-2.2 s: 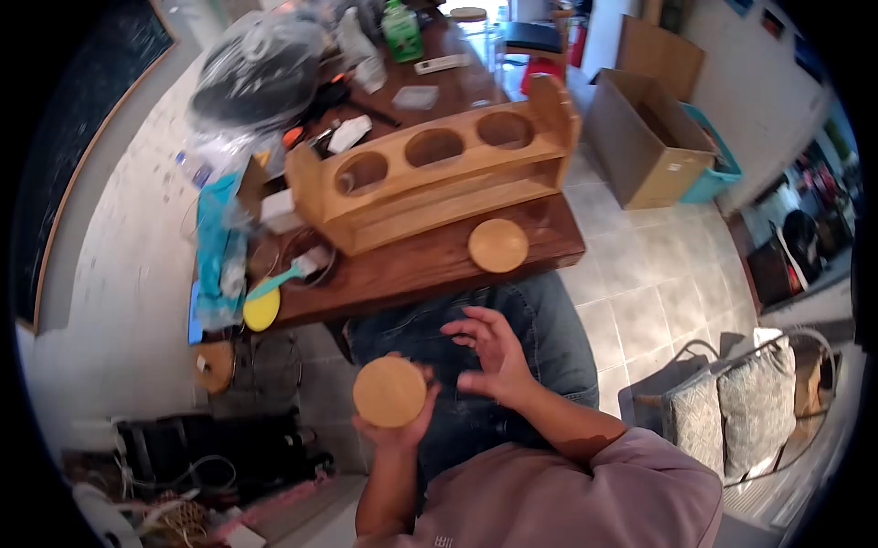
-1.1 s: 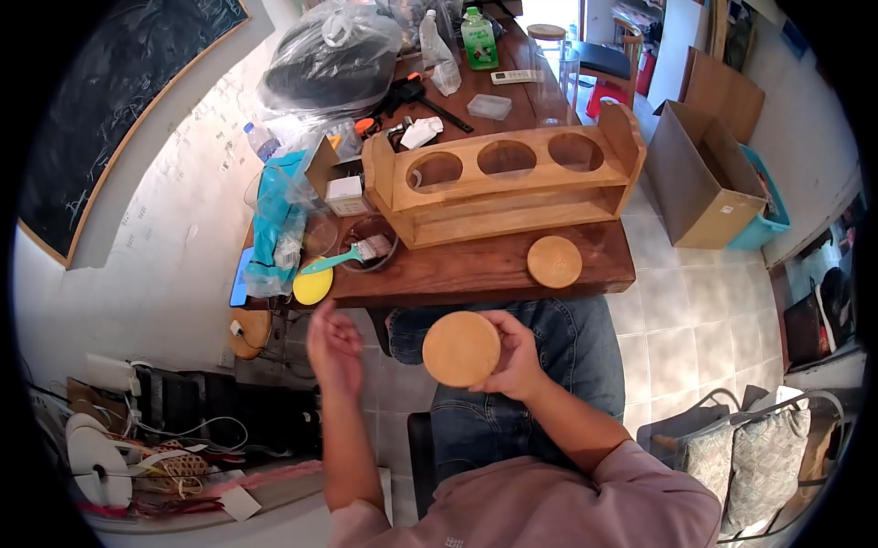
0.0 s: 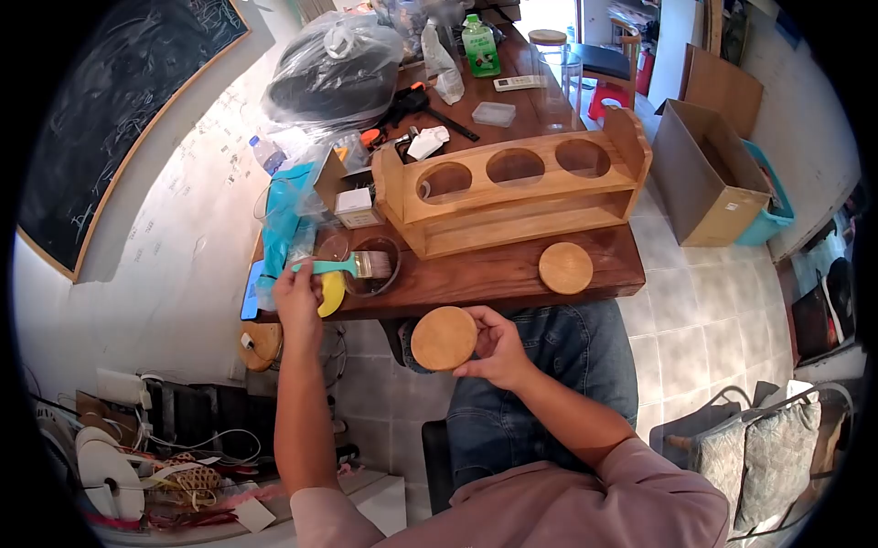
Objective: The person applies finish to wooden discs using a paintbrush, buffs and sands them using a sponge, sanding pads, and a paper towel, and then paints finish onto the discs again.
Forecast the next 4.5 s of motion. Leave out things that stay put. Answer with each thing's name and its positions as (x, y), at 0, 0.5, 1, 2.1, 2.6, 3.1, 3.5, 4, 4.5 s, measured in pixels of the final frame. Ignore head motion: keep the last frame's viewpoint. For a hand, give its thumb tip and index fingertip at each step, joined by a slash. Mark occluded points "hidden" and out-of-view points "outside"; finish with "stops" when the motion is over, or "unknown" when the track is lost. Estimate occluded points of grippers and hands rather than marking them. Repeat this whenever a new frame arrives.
round wooden disc: (443, 338) (442, 333) (433, 327) (412, 316) (435, 313) (442, 322) (451, 340) (452, 347) (463, 363)
teal-handled paintbrush: (344, 266) (303, 267) (292, 271) (321, 266) (361, 266) stops
round yellow sponge: (331, 292) (331, 292) (331, 292) (331, 292) (331, 292) (318, 319) (445, 357) (469, 387) (448, 388)
left hand: (306, 260)/(314, 260) (269, 255)/(277, 256) (247, 270)/(257, 268) (275, 273)/(283, 269) (311, 276)/(313, 278) (304, 332)/(305, 326) (412, 389)/(430, 358) (438, 421)/(469, 390) (420, 411)/(440, 380)
right hand: (454, 376)/(453, 313) (450, 371)/(452, 309) (443, 365)/(447, 303) (424, 351)/(427, 291) (444, 348)/(449, 290) (455, 359)/(455, 296) (453, 386)/(439, 327) (479, 393)/(442, 333) (489, 394)/(449, 333)

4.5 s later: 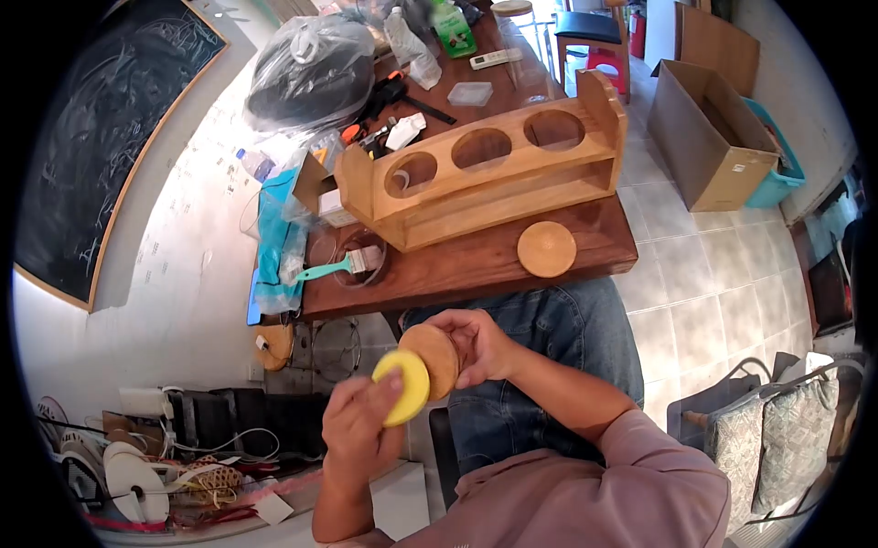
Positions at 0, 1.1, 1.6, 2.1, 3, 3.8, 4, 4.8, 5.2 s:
round wooden disc: (432, 358) (456, 355) (448, 349) (435, 339) (428, 345) (418, 352) (425, 355) (423, 340) (432, 340)
round yellow sponge: (401, 388) (430, 407) (434, 436) (395, 407) (392, 377) (383, 385) (393, 399) (390, 391) (393, 391)
left hand: (390, 407)/(399, 378) (429, 437)/(444, 409) (419, 452)/(427, 428) (396, 429)/(404, 409) (388, 400)/(394, 380) (388, 416)/(398, 405) (400, 424)/(411, 421) (404, 418)/(412, 416) (406, 418)/(416, 415)
right hand: (458, 388)/(419, 328) (494, 397)/(430, 334) (480, 385)/(444, 308) (453, 371)/(444, 305) (440, 376)/(441, 316) (430, 383)/(426, 350) (434, 355)/(426, 343) (448, 326)/(416, 343) (464, 322)/(412, 334)

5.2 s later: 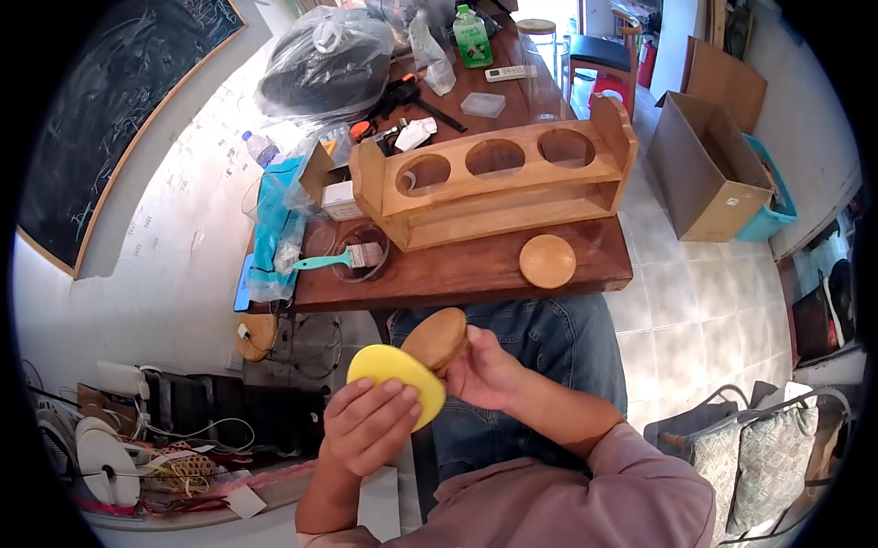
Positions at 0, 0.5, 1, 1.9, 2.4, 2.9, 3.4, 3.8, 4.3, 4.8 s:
round wooden disc: (435, 338) (466, 419) (447, 424) (432, 418) (429, 381) (418, 356) (401, 359) (404, 370) (408, 374) (546, 331)
round yellow sponge: (397, 385) (407, 405) (385, 412) (388, 399) (389, 401) (324, 286) stops
left hand: (404, 415)/(416, 412) (381, 417)/(397, 419) (367, 420)/(372, 417) (367, 410)/(363, 389) (368, 407)/(370, 383) (305, 291)/(298, 294) (364, 388)/(364, 330) (399, 425)/(372, 327) (416, 441)/(368, 327) (415, 438)/(390, 361)
right hand: (470, 323)/(414, 332) (479, 425)/(424, 376) (470, 437)/(426, 390) (463, 431)/(426, 390) (452, 403)/(431, 355) (435, 390)/(431, 311) (427, 389)/(419, 332) (432, 398)/(420, 337) (436, 402)/(422, 352) (552, 386)/(599, 287)

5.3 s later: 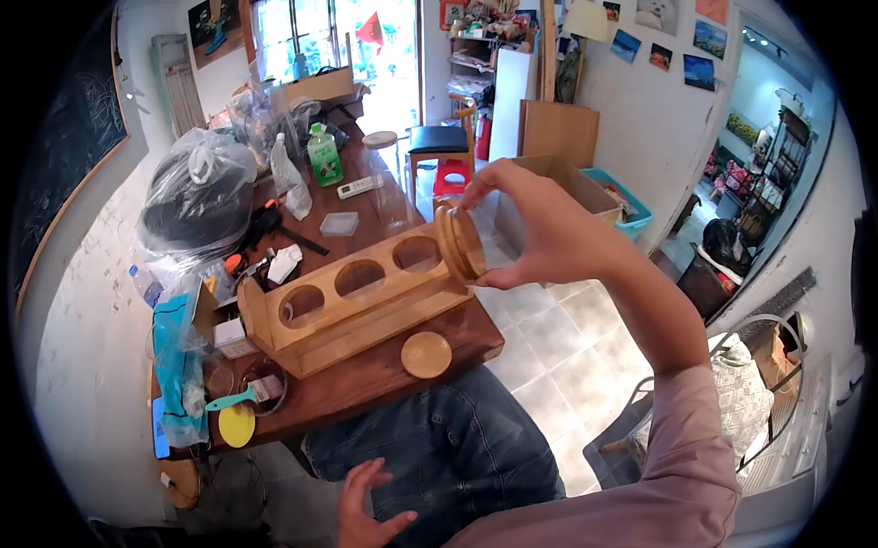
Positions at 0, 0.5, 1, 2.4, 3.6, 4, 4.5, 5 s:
round wooden disc: (458, 242) (420, 232) (413, 254) (193, 215) (297, 450) (340, 439) (347, 427) (337, 402)
round yellow sponge: (236, 425) (236, 425) (236, 425) (236, 425) (274, 465) (360, 448) (362, 440) (348, 420)
left hand: (420, 514)/(379, 463) (332, 518)/(329, 504) outside (228, 460)/(215, 453) (268, 477)/(255, 461) (332, 463)/(326, 440) (340, 455)/(331, 428) (333, 429)/(324, 419)
right hand: (490, 278)/(475, 199) (441, 251)/(406, 193) (426, 284)/(389, 229) (185, 219)/(205, 213) (319, 477)/(314, 435) (362, 465)/(352, 380) (381, 459)/(374, 358) (390, 435)/(390, 394)

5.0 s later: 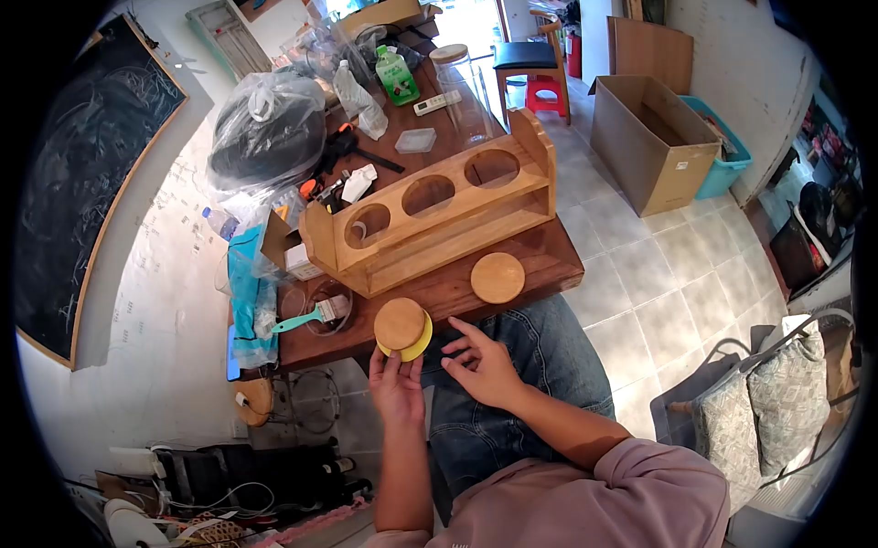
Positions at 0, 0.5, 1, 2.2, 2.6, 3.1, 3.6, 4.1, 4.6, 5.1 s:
round wooden disc: (399, 323) (427, 298) stops
round wooden disc: (497, 277) (497, 277) (497, 277) (497, 277) (497, 277) (497, 277) (497, 279) (497, 330) (494, 349) (513, 374)
round yellow sponge: (410, 342) (431, 320) stops
crumpled white paper towel: (358, 184) (358, 184) (358, 184) (393, 362) (445, 393) (450, 378) (435, 378) (486, 307) (509, 340) (512, 400)
left hand: (391, 351)/(384, 341) (418, 340)/(406, 331) (446, 392)/(439, 380) (381, 373)/(375, 354) (440, 408)/(433, 394) (451, 388)/(437, 381) (433, 383)/(421, 386) (483, 326)/(484, 307) (499, 372)/(516, 350) (497, 426)/(519, 404)
right hand: (447, 363)/(453, 319) (492, 357)/(470, 314) (360, 166)/(361, 155) (406, 364)/(410, 347) (460, 406)/(456, 389) (496, 395)/(504, 370) (496, 308)/(552, 241) (511, 359)/(534, 284) (518, 387)/(528, 289) (539, 413)/(538, 306)

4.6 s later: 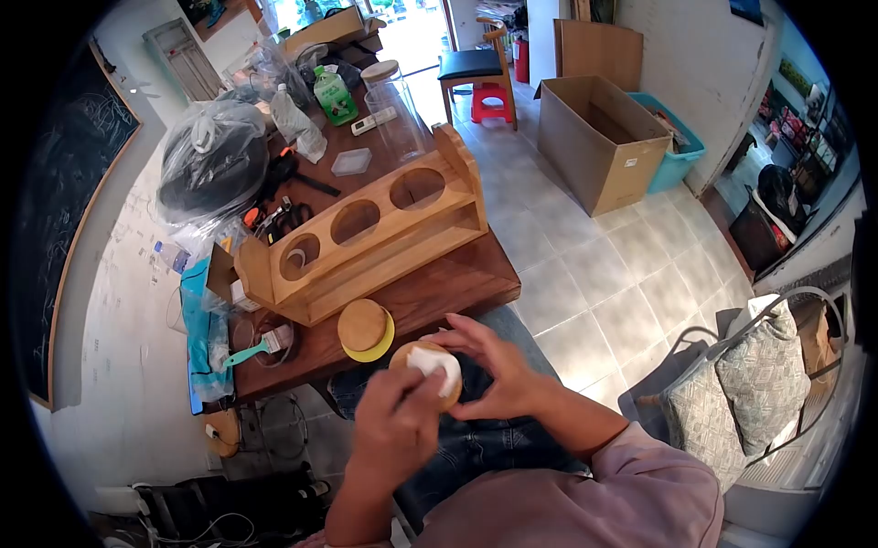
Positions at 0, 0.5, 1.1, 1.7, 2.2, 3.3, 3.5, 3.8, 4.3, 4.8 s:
round wooden disc: (425, 374) (445, 398) (449, 458) (465, 473) (538, 330) (734, 143) (724, 126) (682, 93) (677, 73) (704, 98)
crumpled white paper towel: (435, 366) (442, 426) (421, 427) (508, 503) (295, 206) hidden hidden hidden hidden hidden
left hand: (427, 399)/(438, 378) (428, 453)/(443, 432) (412, 462)/(424, 442) (483, 541)/(517, 533) (292, 205)/(293, 198) (660, 105)/(656, 101) (642, 131)/(639, 129) (593, 137)/(591, 140) (607, 71)/(607, 72) (653, 101)/(652, 103)
right hand: (450, 411)/(449, 314) (472, 437)/(458, 331) (484, 480)/(432, 385) (514, 529)/(446, 442) (570, 355)/(549, 278) (754, 127)/(721, 135) (741, 113)/(712, 125) (693, 83)/(672, 93) (688, 65)/(672, 72) (711, 93)/(700, 100)

